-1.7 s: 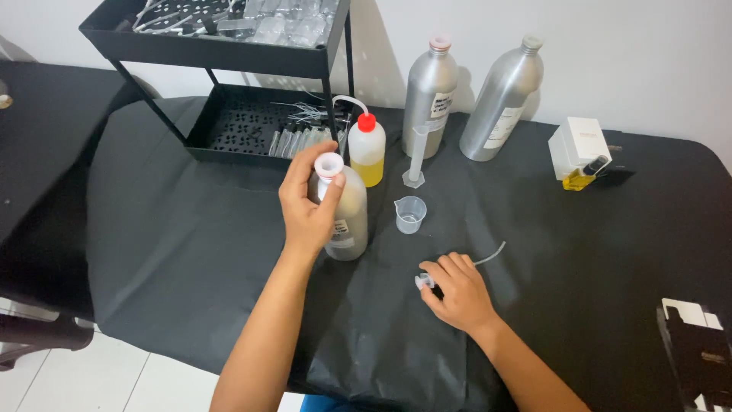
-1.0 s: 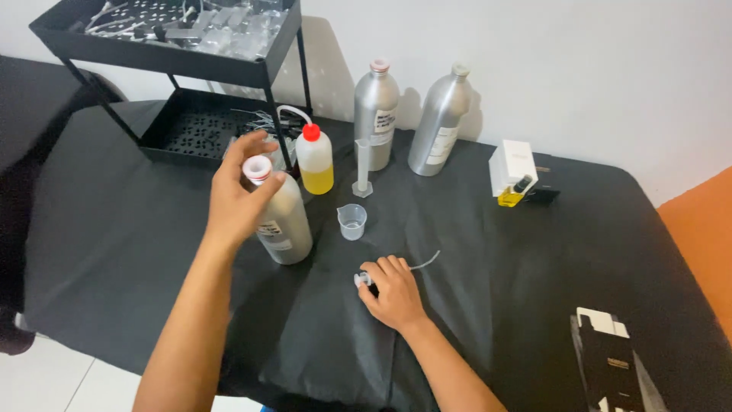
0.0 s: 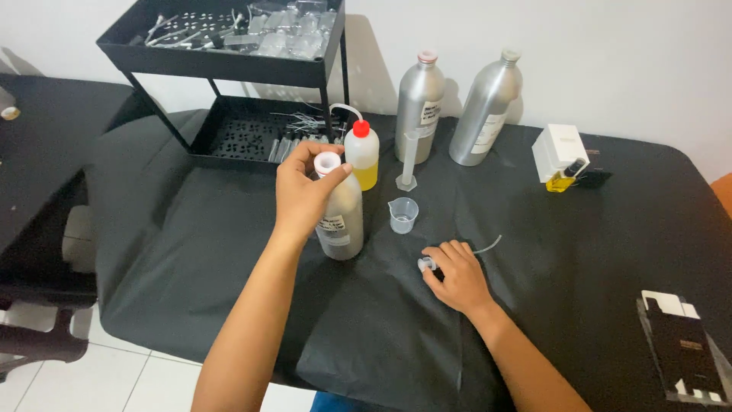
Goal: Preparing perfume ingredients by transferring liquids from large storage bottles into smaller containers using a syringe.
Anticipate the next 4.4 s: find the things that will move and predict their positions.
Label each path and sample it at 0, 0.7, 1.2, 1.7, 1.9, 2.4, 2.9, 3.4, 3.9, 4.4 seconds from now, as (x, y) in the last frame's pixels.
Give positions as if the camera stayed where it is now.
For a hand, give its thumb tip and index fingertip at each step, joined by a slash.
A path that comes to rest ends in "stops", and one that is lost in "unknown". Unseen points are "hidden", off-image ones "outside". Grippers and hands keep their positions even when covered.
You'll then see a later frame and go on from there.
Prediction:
left hand: (351, 169)/(338, 153) (347, 170)/(329, 157) (361, 172)/(323, 147) (352, 169)/(335, 152) stops

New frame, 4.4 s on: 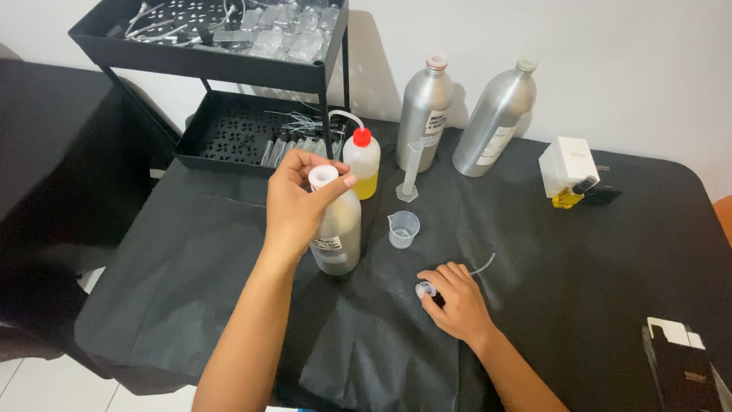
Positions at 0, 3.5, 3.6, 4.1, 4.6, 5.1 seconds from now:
white bottle cap: (324, 176) hidden (299, 227) stops
plastic syringe with tube: (429, 288) (433, 289) (435, 287) (442, 320) (457, 197) (365, 133)
left hand: (361, 182)/(330, 170) (295, 292)/(289, 256) (302, 246)/(292, 213) (344, 252)/(299, 211) (350, 245)/(297, 211) (351, 245)/(299, 213)
right hand: (422, 288)/(418, 280) (423, 289)/(421, 277) (426, 288)/(423, 278) (434, 327)/(421, 310) (496, 203)/(439, 195) (382, 123)/(371, 102)

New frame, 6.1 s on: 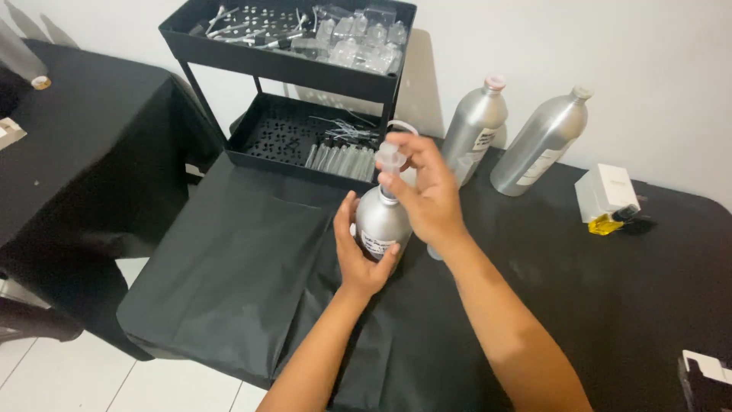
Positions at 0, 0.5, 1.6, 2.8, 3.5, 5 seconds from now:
plastic syringe with tube: (390, 167) (399, 177) (392, 183) (396, 172) (397, 172) (387, 185)
left hand: (401, 242)/(344, 201) (406, 190)/(410, 172) (404, 196)/(401, 178) (398, 194)/(398, 174) stops
right hand: (379, 174)/(395, 130) (398, 178)/(401, 160) (393, 171)/(394, 162) (406, 111)/(407, 104) (408, 108)/(417, 84) (391, 175)/(389, 171)

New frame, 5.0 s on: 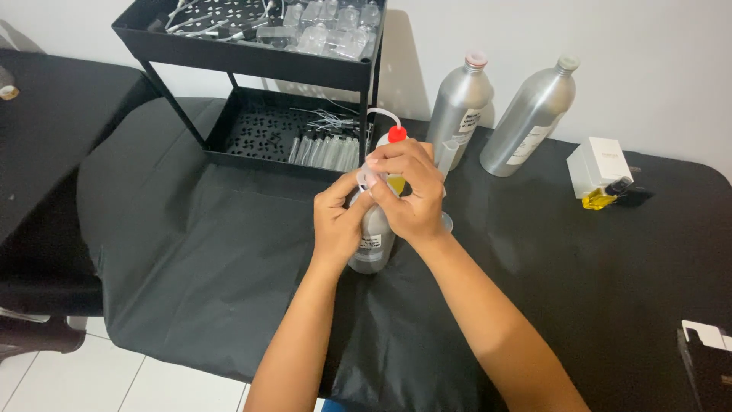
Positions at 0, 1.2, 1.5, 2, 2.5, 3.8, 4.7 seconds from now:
plastic syringe with tube: (367, 180) (374, 149) (375, 150) stops
right hand: (369, 170)/(366, 165) (373, 94)/(373, 88) (376, 93)/(380, 84) (382, 83)/(384, 73) (384, 78)/(387, 66) (384, 91)/(388, 84) (375, 147)/(372, 77)

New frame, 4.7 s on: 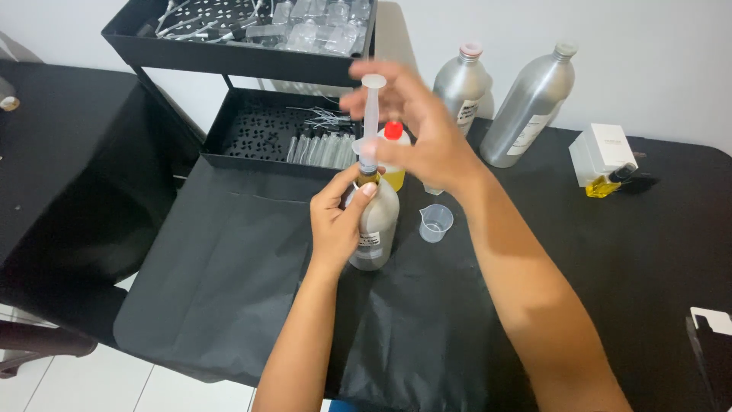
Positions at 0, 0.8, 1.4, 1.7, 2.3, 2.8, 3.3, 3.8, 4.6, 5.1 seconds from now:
plastic syringe with tube: (368, 152) (399, 109) (415, 112) (461, 103) (543, 117) (609, 154) (660, 167) (661, 168) (698, 178) (700, 182)
clear graduated cylinder: (433, 188) (433, 188) (433, 188) (433, 188) (433, 188) (433, 188) (467, 158) (479, 154) (552, 195) (556, 202)
left hand: (370, 186)/(374, 166) (382, 193)/(348, 141) (384, 194)/(366, 164) (387, 196)/(368, 165) (353, 249)/(337, 197) (489, 218)/(488, 203) (481, 170)/(464, 153) (486, 175)/(467, 155) (524, 230)/(518, 196) (523, 236)/(518, 203)
right hand: (363, 145)/(357, 73) (380, 113)/(386, 56) (396, 111)/(410, 67) (449, 93)/(473, 51) (546, 106)/(589, 72) (623, 144)/(658, 133) (685, 161)/(720, 156) (683, 160)/(715, 156) outside outside

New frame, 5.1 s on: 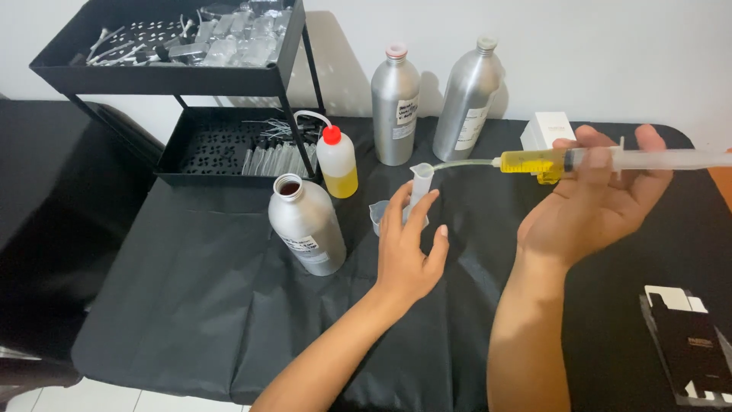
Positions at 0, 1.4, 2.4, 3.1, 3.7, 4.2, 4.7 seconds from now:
plastic syringe with tube: (581, 160) (446, 187) (435, 195) (435, 198) (461, 205) (466, 205) (467, 207)
clear graduated cylinder: (420, 190) (405, 246) (404, 247) (406, 249) (410, 255) (412, 257) (416, 259)
left hand: (445, 227)/(438, 196) (411, 270)/(417, 261) (411, 270)/(416, 263) (407, 270)/(419, 267) (414, 277)/(425, 273) stops
right hand: (604, 146)/(640, 135) (442, 180)/(497, 122) (438, 177)/(460, 162) (457, 181)/(448, 153) (491, 175)/(484, 143) (506, 169)/(491, 138) (508, 178)/(495, 134)

